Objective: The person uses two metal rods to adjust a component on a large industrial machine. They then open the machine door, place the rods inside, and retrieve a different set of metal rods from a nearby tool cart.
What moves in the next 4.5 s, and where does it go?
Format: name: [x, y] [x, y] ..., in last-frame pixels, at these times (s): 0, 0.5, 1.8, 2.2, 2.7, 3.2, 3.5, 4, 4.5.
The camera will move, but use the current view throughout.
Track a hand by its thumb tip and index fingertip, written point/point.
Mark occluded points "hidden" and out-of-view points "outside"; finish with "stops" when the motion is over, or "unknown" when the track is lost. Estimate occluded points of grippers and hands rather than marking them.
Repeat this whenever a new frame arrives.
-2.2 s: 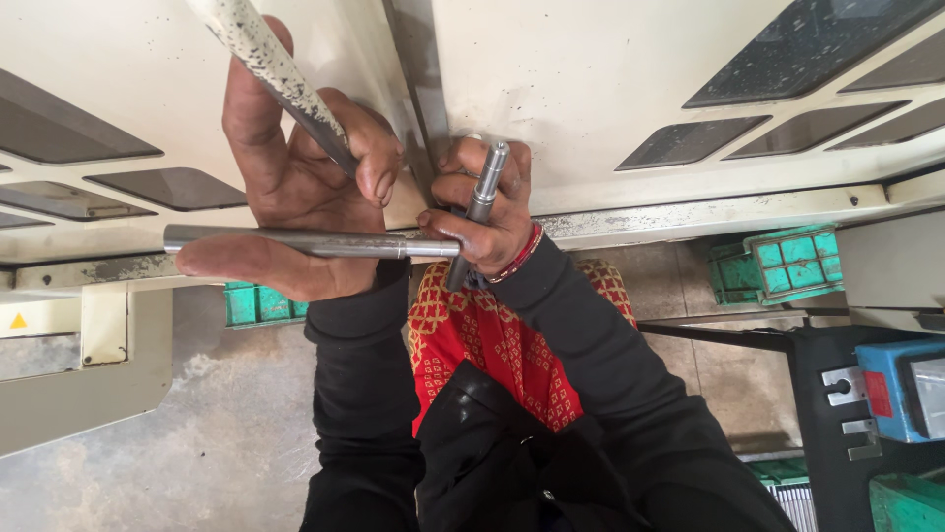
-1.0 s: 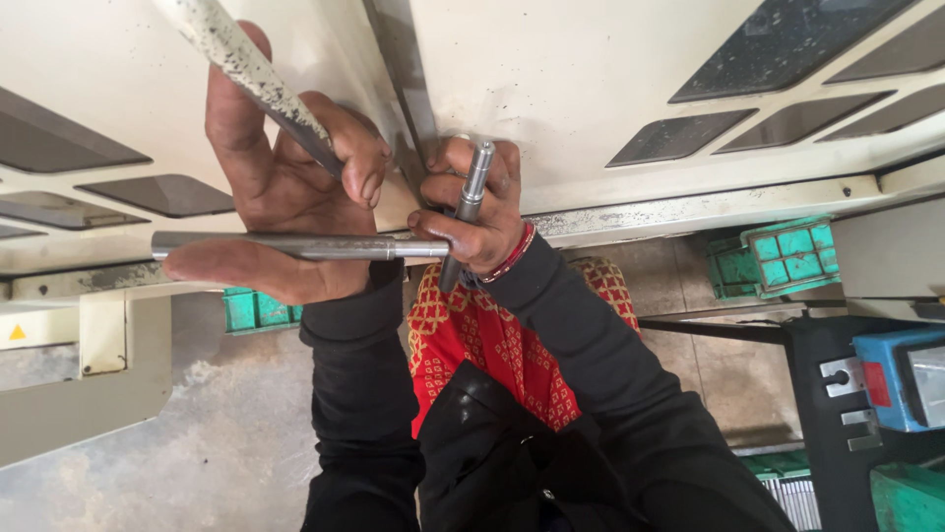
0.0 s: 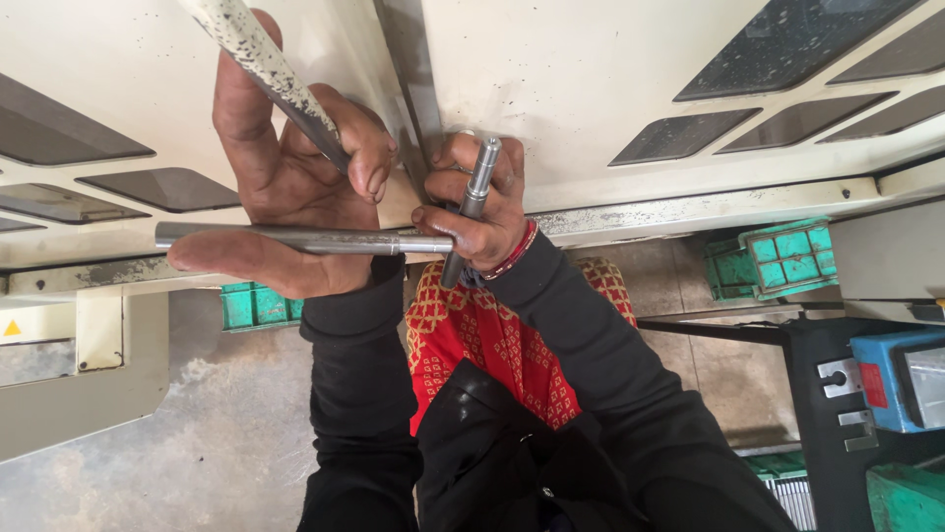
left hand: [174, 283]/[234, 42] [171, 283]/[235, 42] [167, 275]/[239, 44] [167, 268]/[240, 46] [164, 271]/[240, 48] [171, 266]/[268, 61] [162, 261]/[226, 28] [199, 262]/[246, 56] [197, 257]/[244, 55]

